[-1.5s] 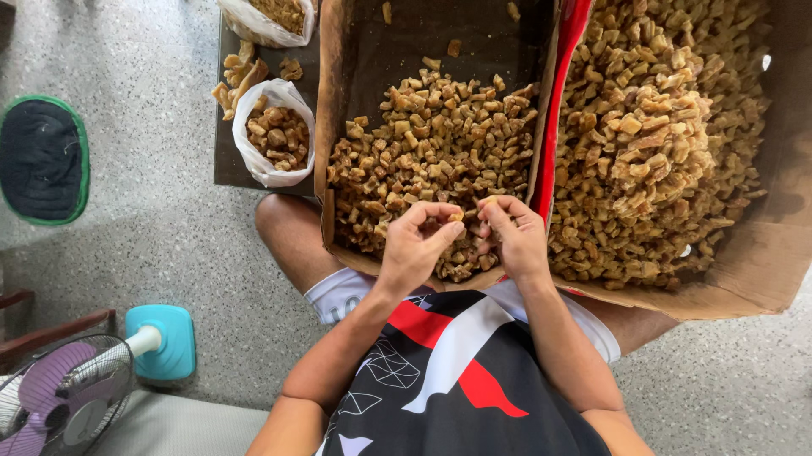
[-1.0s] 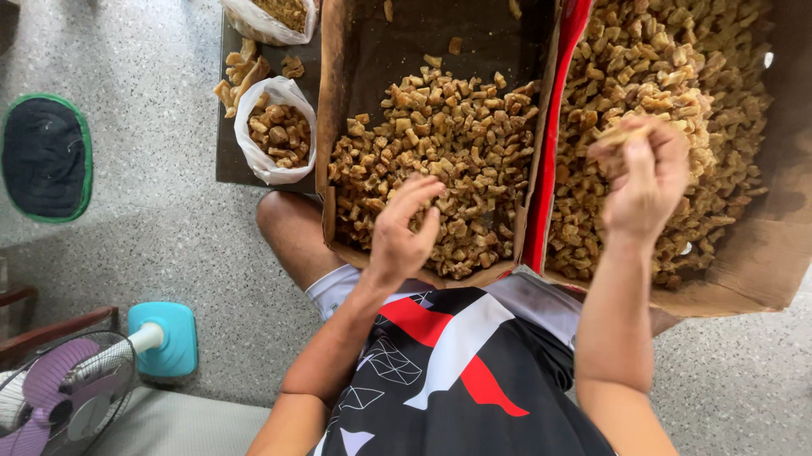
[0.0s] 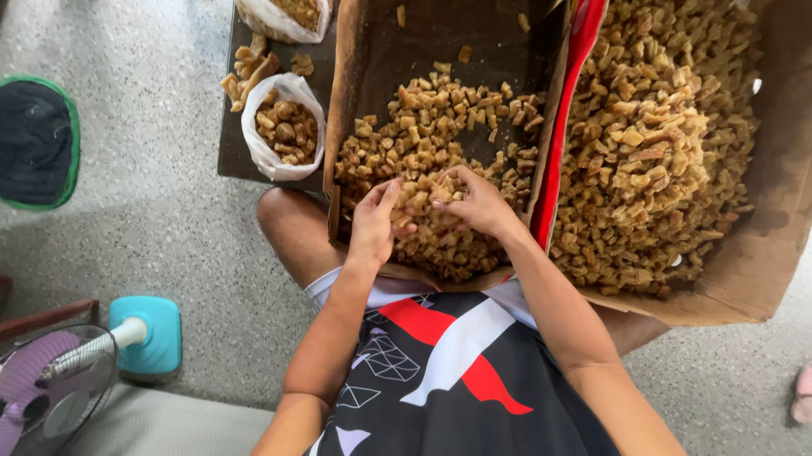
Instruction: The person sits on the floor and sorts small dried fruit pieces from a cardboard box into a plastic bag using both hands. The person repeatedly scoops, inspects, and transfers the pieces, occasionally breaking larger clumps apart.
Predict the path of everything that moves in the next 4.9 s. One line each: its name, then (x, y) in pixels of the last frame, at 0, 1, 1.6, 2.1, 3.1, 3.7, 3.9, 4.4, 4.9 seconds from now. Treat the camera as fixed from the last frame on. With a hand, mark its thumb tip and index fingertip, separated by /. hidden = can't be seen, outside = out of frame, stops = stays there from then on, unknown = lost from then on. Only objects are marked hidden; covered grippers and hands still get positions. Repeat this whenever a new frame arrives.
handful of dried fruit pieces: (425, 199) (464, 222) (466, 225) (474, 228) (467, 227) (461, 225) (464, 223) (480, 223) (459, 235)
left hand: (394, 186)/(403, 183) (404, 188)/(445, 192) (448, 204)/(465, 196) (454, 229)/(460, 219) (449, 215)/(462, 209) (426, 197)/(447, 198) (429, 196)/(450, 194) (458, 213)/(467, 206) (427, 208)/(449, 214)
right hand: (436, 205)/(442, 184) (515, 198)/(490, 191) (457, 233)/(461, 207) (463, 231)/(466, 223) (468, 222)/(464, 220) (456, 233)/(453, 213) (478, 225)/(474, 204) (476, 227)/(479, 219) (479, 230)/(466, 210)

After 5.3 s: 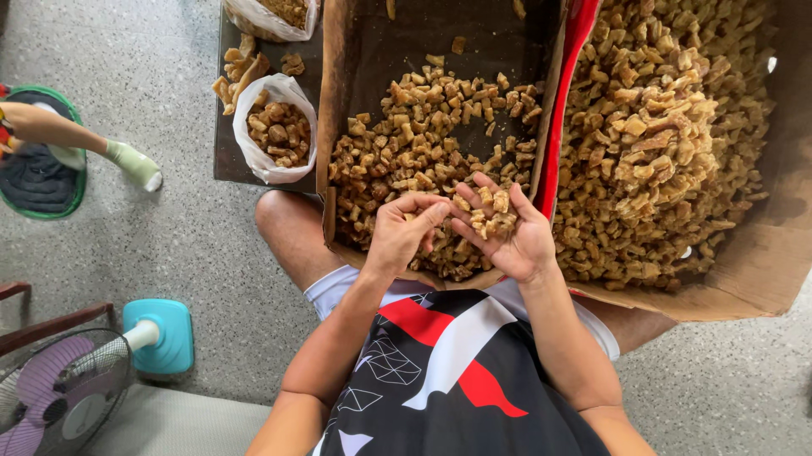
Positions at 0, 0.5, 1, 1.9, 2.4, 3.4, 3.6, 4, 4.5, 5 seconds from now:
handful of dried fruit pieces: (490, 215) (473, 225) (471, 224) (691, 82) hidden hidden hidden hidden hidden hidden
left hand: (442, 206)/(447, 205) (487, 251)/(470, 227) (444, 214)/(444, 198) (422, 201)/(413, 174) (438, 204)/(422, 160) (419, 202)/(425, 189) (412, 198)/(423, 184) (420, 200)/(438, 189) (432, 205)/(442, 196) (414, 198)/(431, 190)
right hand: (519, 185)/(478, 175) (507, 196)/(464, 184) (498, 198)/(461, 184) (664, 99)/(703, 60) (466, 228)/(471, 174) (500, 197)/(481, 181) (498, 195)/(481, 181) (492, 207)/(474, 182) (506, 196)/(469, 186) (510, 191)/(465, 185)

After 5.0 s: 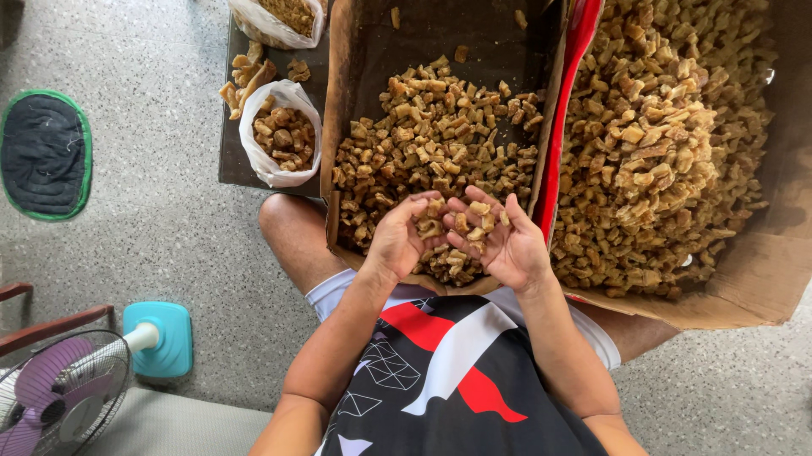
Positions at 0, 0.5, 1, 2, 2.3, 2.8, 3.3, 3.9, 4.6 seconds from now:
handful of dried fruit pieces: (459, 222) (459, 227) (467, 231) (536, 214) hidden hidden hidden hidden hidden
left hand: (419, 202)/(435, 194) (428, 204)/(465, 212) (446, 221)/(450, 210) (447, 218)/(451, 189) (425, 242)/(411, 196) (450, 216)/(433, 177) (426, 205)/(440, 187) (408, 186)/(442, 187) (418, 188)/(443, 187)
right hand: (514, 195)/(470, 190) (487, 203)/(465, 199) (494, 204)/(469, 196) (546, 199)/(534, 181) (621, 166)/(659, 131) (457, 241)/(473, 195) (477, 203)/(458, 197) (477, 217)/(456, 216) (475, 221)/(455, 222)

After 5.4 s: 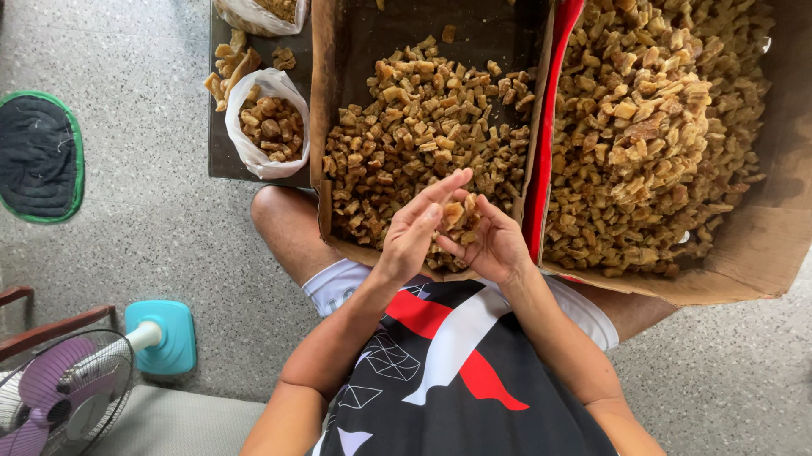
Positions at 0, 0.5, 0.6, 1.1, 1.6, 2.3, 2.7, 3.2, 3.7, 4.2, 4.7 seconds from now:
handful of dried fruit pieces: hidden hidden hidden hidden (433, 185) (443, 211) (450, 211) (463, 208) (454, 214) (451, 224) (676, 92)
left hand: (436, 208)/(457, 179) (434, 234)/(429, 201) (436, 236)/(432, 200) (422, 208)/(405, 171) (414, 180)/(417, 169) (382, 187)/(414, 178) (386, 186)/(425, 184) (425, 203)/(429, 201) (433, 213)/(431, 199) (447, 208)/(452, 193) (409, 188)/(412, 172)
right hand: (484, 193)/(455, 193) (631, 164)/(657, 135) (593, 156)/(611, 125) (448, 98)/(476, 78) (424, 200)/(432, 165) (495, 179)/(466, 172) (502, 176)/(472, 169) (499, 175)/(458, 173) (487, 182)/(449, 178) (466, 185)/(441, 188) (687, 53)/(694, 28)

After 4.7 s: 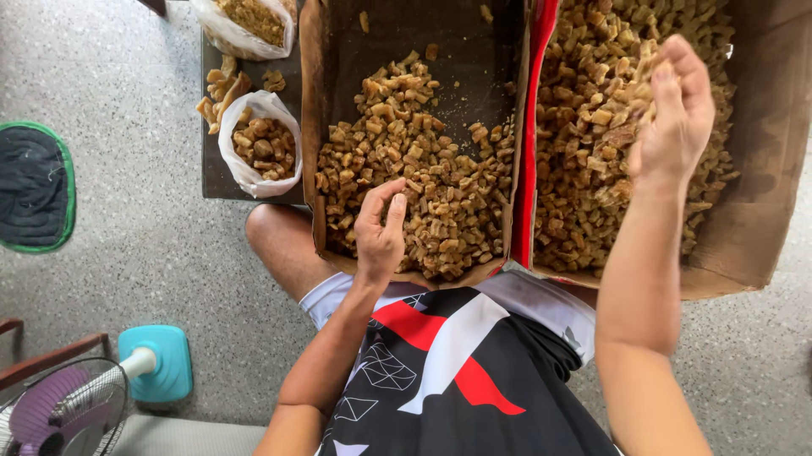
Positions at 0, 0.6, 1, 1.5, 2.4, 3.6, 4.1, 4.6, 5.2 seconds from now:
handful of dried fruit pieces: hidden (431, 203) (442, 208) (445, 216) (443, 224) (409, 221) (515, 207) hidden hidden
left hand: (400, 195)/(403, 180) (436, 216)/(417, 192) (412, 190)/(421, 186) (397, 198)/(418, 187) (408, 208)/(426, 195) (385, 199)/(407, 189) (398, 204)/(408, 192) (443, 272)/(433, 201) (400, 194)/(410, 184)
right hand: (657, 62)/(663, 39) (440, 221)/(436, 172) (466, 192)/(459, 179) (500, 191)/(471, 184) (489, 203)/(467, 190) (467, 214)/(477, 179) (533, 180)/(511, 185) (553, 191)/(571, 161) (441, 217)/(446, 190)

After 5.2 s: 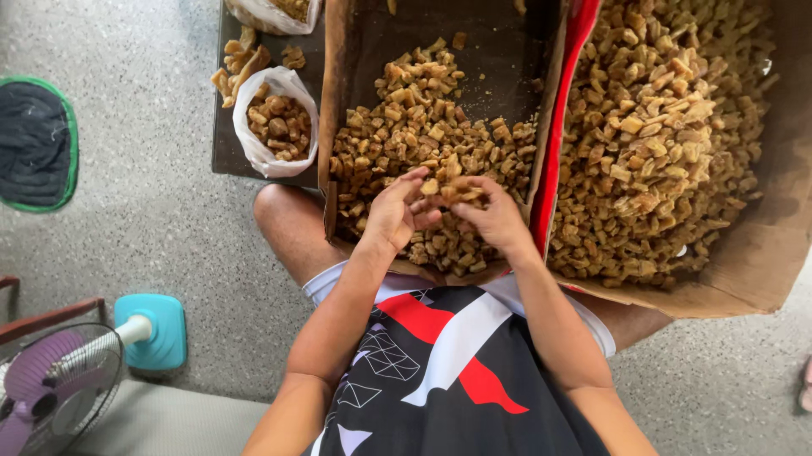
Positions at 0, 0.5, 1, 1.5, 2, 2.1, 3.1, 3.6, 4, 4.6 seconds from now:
handful of dried fruit pieces: (450, 194) (459, 207) (457, 215) (460, 222) (465, 221) (466, 220) (456, 224) (461, 222) (455, 219) (469, 217)
left hand: (413, 181)/(423, 172) (404, 184)/(437, 188) (416, 194)/(439, 191) (437, 211)/(442, 193) (450, 223)/(439, 216) (469, 242)/(457, 222) (445, 216)/(454, 201) (445, 219)/(453, 206) (441, 209)/(445, 203) (481, 241)/(492, 229)
right hand: (453, 207)/(460, 180) (496, 193)/(475, 187) (489, 194)/(474, 195) (488, 209)/(455, 189) (502, 184)/(462, 188) (505, 184)/(462, 188) (463, 219)/(455, 214) (474, 220)/(468, 209) (457, 222)/(462, 208) (486, 194)/(462, 193)

